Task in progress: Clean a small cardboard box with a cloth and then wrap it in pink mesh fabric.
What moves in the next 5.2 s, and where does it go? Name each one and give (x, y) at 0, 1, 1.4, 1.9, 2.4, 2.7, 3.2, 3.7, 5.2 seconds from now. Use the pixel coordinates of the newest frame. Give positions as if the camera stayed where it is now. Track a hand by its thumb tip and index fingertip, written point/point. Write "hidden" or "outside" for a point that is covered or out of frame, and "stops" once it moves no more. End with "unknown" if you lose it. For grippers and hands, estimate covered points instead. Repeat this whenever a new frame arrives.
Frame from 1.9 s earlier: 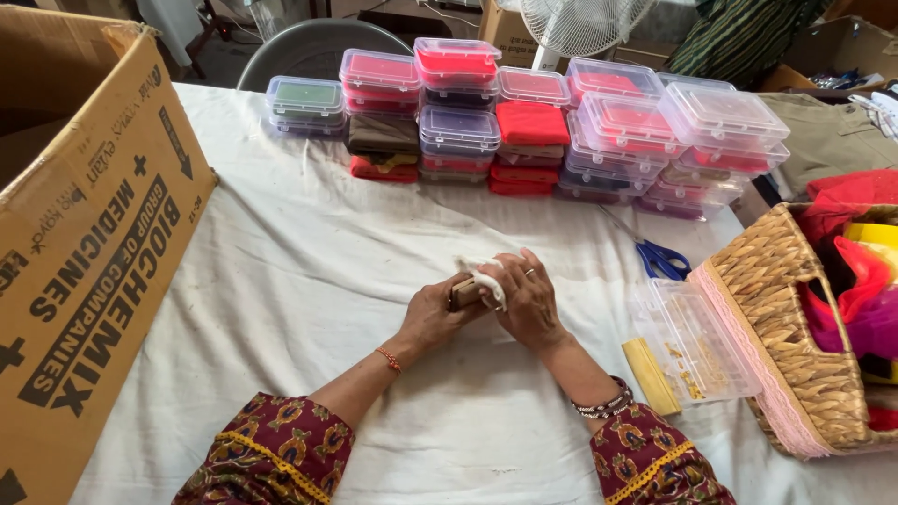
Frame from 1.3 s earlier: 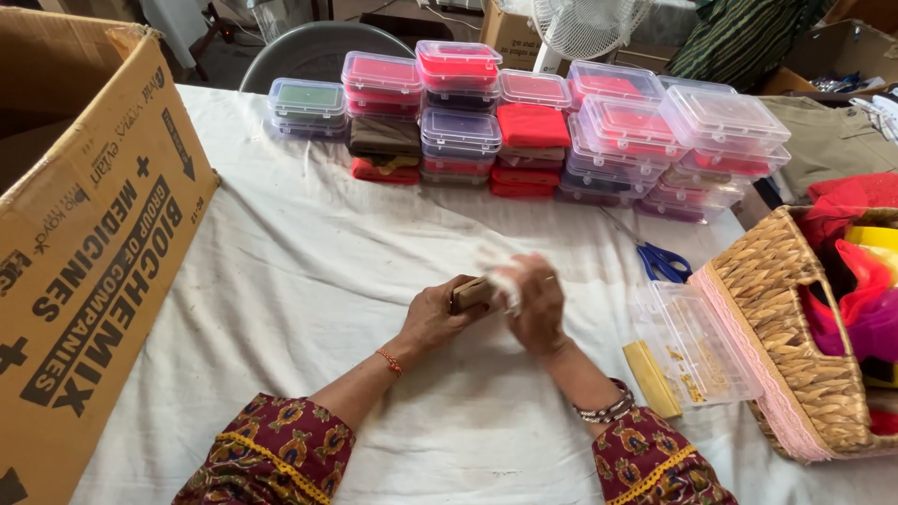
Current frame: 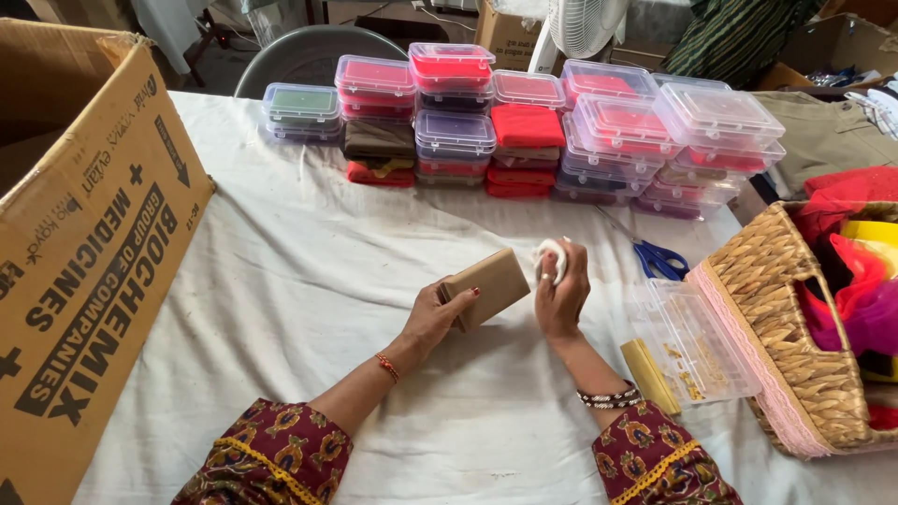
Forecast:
white cleaning cloth: (551, 260) (467, 294) (516, 273) (504, 272) (505, 266) (510, 280) (539, 265) (516, 274) (554, 264)
left hand: (475, 292)/(474, 284) (470, 294)/(474, 291) (474, 291)/(475, 284) (474, 290)/(478, 282) (474, 290)/(474, 283) (480, 300)/(482, 287) (489, 314)/(487, 288) (488, 318)/(485, 293) (464, 301)/(461, 276)
right hand: (549, 251)/(551, 246) (462, 302)/(463, 275) (512, 271)/(517, 254) (501, 271)/(504, 250) (497, 268)/(502, 248) (504, 272)/(512, 255) (533, 259)/(530, 260) (511, 269)/(516, 263) (498, 272)/(494, 264)

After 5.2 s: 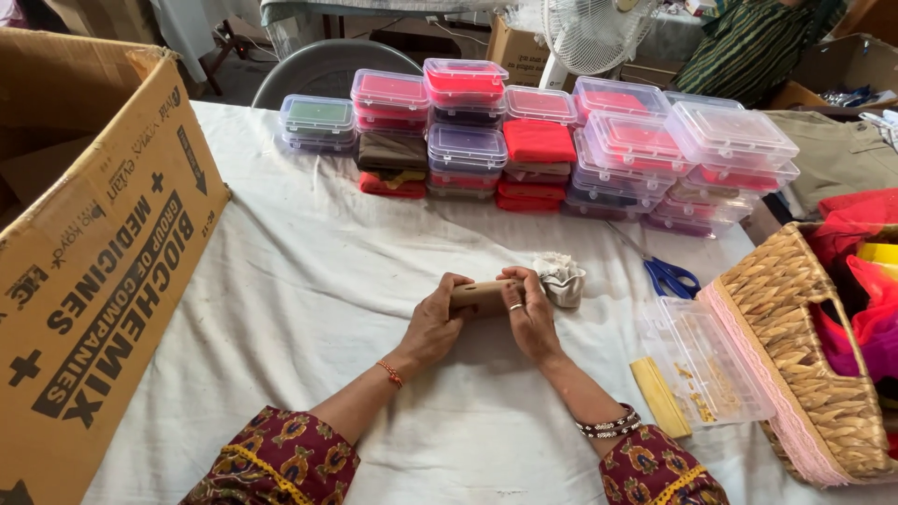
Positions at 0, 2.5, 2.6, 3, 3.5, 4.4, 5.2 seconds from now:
small brown cardboard box: (480, 297) (478, 300) (475, 299) (477, 296) (480, 293) (475, 305) (474, 316)

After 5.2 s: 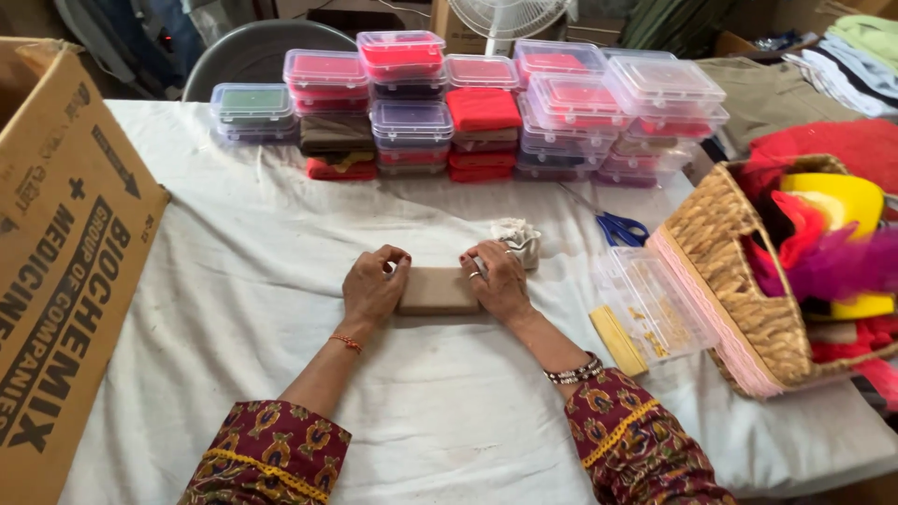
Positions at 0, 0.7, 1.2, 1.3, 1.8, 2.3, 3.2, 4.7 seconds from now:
small brown cardboard box: (438, 290) (431, 289) (434, 290) (433, 289) (432, 289) (432, 289) (440, 283) (417, 288)
pink mesh fabric: (835, 267) (835, 267) (835, 267) (835, 267) (882, 266) outside (467, 310) (338, 260)
left hand: (407, 260)/(406, 260) (402, 264)/(402, 261) (405, 265)/(406, 263) (405, 265)/(406, 263) (404, 266)/(405, 264) (408, 264)/(405, 265) (454, 299)/(437, 240) (351, 236)/(360, 230)
right hand: (464, 258)/(470, 258) (609, 270)/(606, 269) (820, 282)/(843, 260) (805, 295)/(829, 260) (802, 298)/(804, 274) outside (498, 286)/(498, 277) (422, 319)/(419, 266)

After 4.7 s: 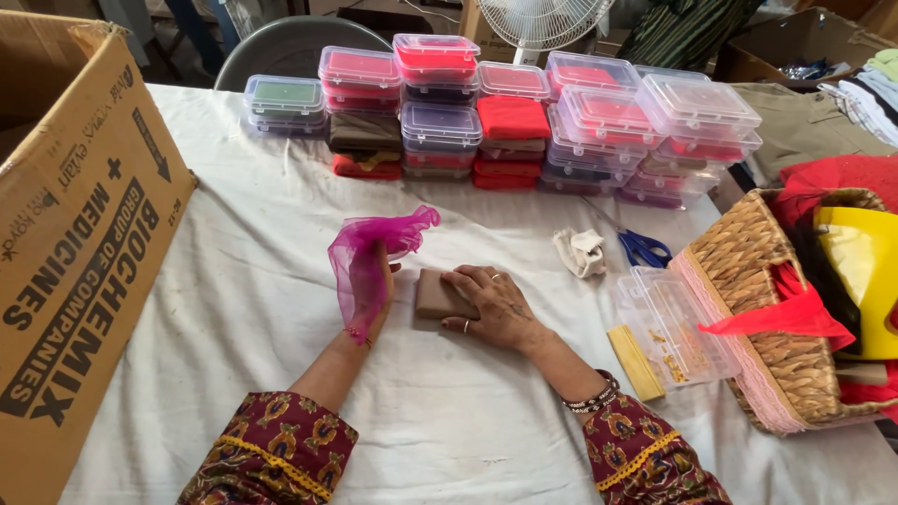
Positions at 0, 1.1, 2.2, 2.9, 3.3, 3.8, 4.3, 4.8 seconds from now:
small brown cardboard box: (446, 296) (548, 256) stops
pink mesh fabric: (368, 261) (457, 247) (426, 253) (446, 275) (463, 272) (454, 271) (453, 279) (424, 254)
left hand: (380, 238)/(388, 233) (411, 244)/(422, 253) (451, 290)/(440, 289) (449, 289)/(447, 281) (454, 290)/(441, 273) (492, 345)/(486, 336) (426, 268)/(403, 243) (360, 228)/(345, 219)
right hand: (446, 327)/(447, 273) (524, 244)/(519, 241) (489, 270)/(493, 266) (500, 261)/(502, 256) (572, 236)/(565, 234) (485, 282)/(486, 280) (467, 303)/(478, 298) (485, 275)/(485, 259)

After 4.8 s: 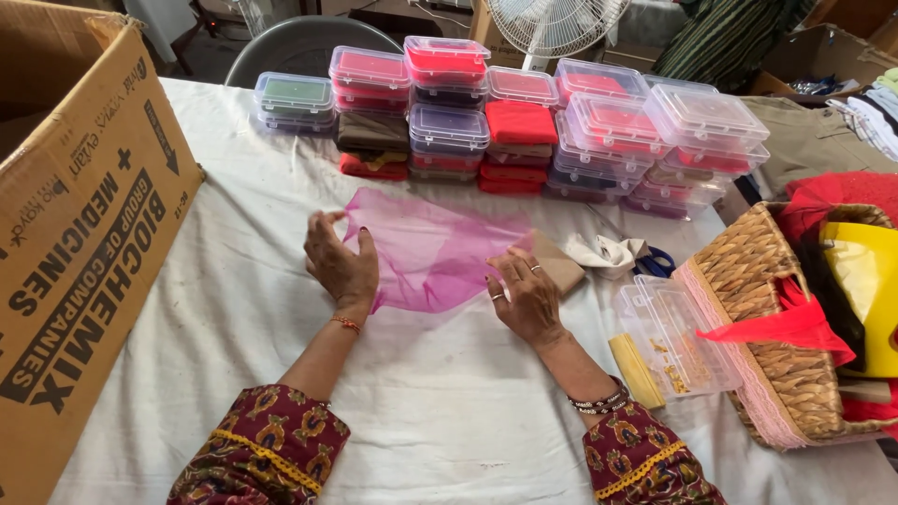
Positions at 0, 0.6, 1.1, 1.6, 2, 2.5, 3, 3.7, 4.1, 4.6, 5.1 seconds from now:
small brown cardboard box: (551, 262) (551, 262) (551, 262) (551, 262) (551, 262) (551, 262) (551, 262) (551, 262) (551, 262) (543, 256) (573, 226)
pink mesh fabric: (428, 255) (426, 259) (425, 252) (431, 262) (442, 287) (442, 294) (440, 301) (438, 310) (447, 308) stops
left hand: (365, 227)/(351, 217) (484, 318)/(483, 301) (469, 291)/(463, 278) (484, 332)/(484, 330) (479, 303)/(476, 298) (515, 433)/(539, 389) (431, 371)/(429, 347) (441, 311)/(444, 300) (459, 322)/(456, 280) stops
right hand: (489, 278)/(489, 262) (498, 267)/(500, 250) (483, 279)/(488, 251) (515, 257)/(515, 237) (534, 254)/(509, 252) (501, 255)/(483, 257) (473, 295)/(480, 272) (465, 304)/(478, 269) (506, 256)/(509, 245) (542, 292)/(557, 244) (558, 252)/(593, 222)

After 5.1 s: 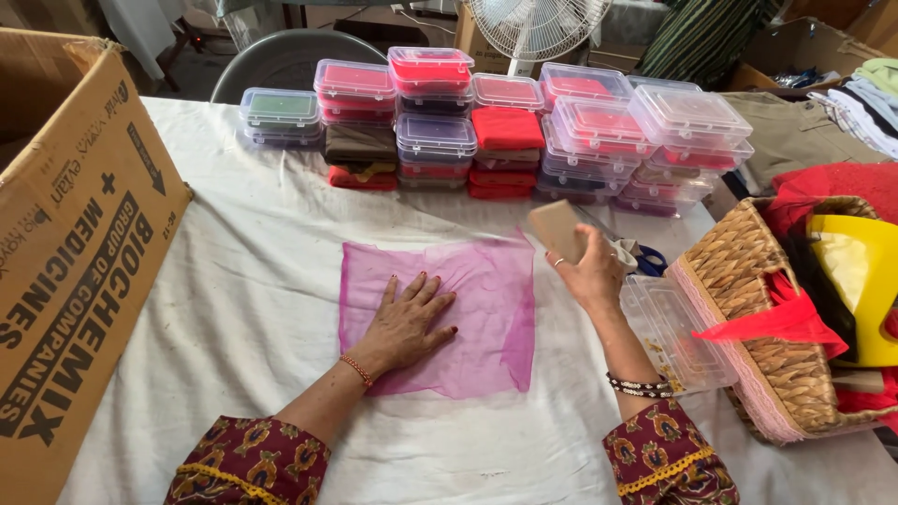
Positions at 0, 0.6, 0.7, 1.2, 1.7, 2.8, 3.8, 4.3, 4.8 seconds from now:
small brown cardboard box: (560, 233) (451, 307) (453, 308) (444, 311) (446, 311) (441, 310) (452, 322) (453, 323) (457, 316)
pink mesh fabric: (441, 317) (438, 324) (435, 325) (422, 316) (425, 310) (428, 308) (446, 318) stops
left hand: (454, 331)/(451, 292) (396, 274)/(382, 240) (375, 276)/(345, 245) (356, 254)/(339, 239) (450, 335)/(441, 276) (449, 341)/(446, 289) (490, 390)/(491, 388) stops
right hand: (548, 257)/(581, 227) (465, 341)/(455, 286) (467, 343)/(457, 284) (460, 344)/(447, 287) (457, 345)/(451, 279) (526, 284)/(519, 271) (472, 331)/(467, 288) (474, 356)/(456, 302) (479, 347)/(460, 296)

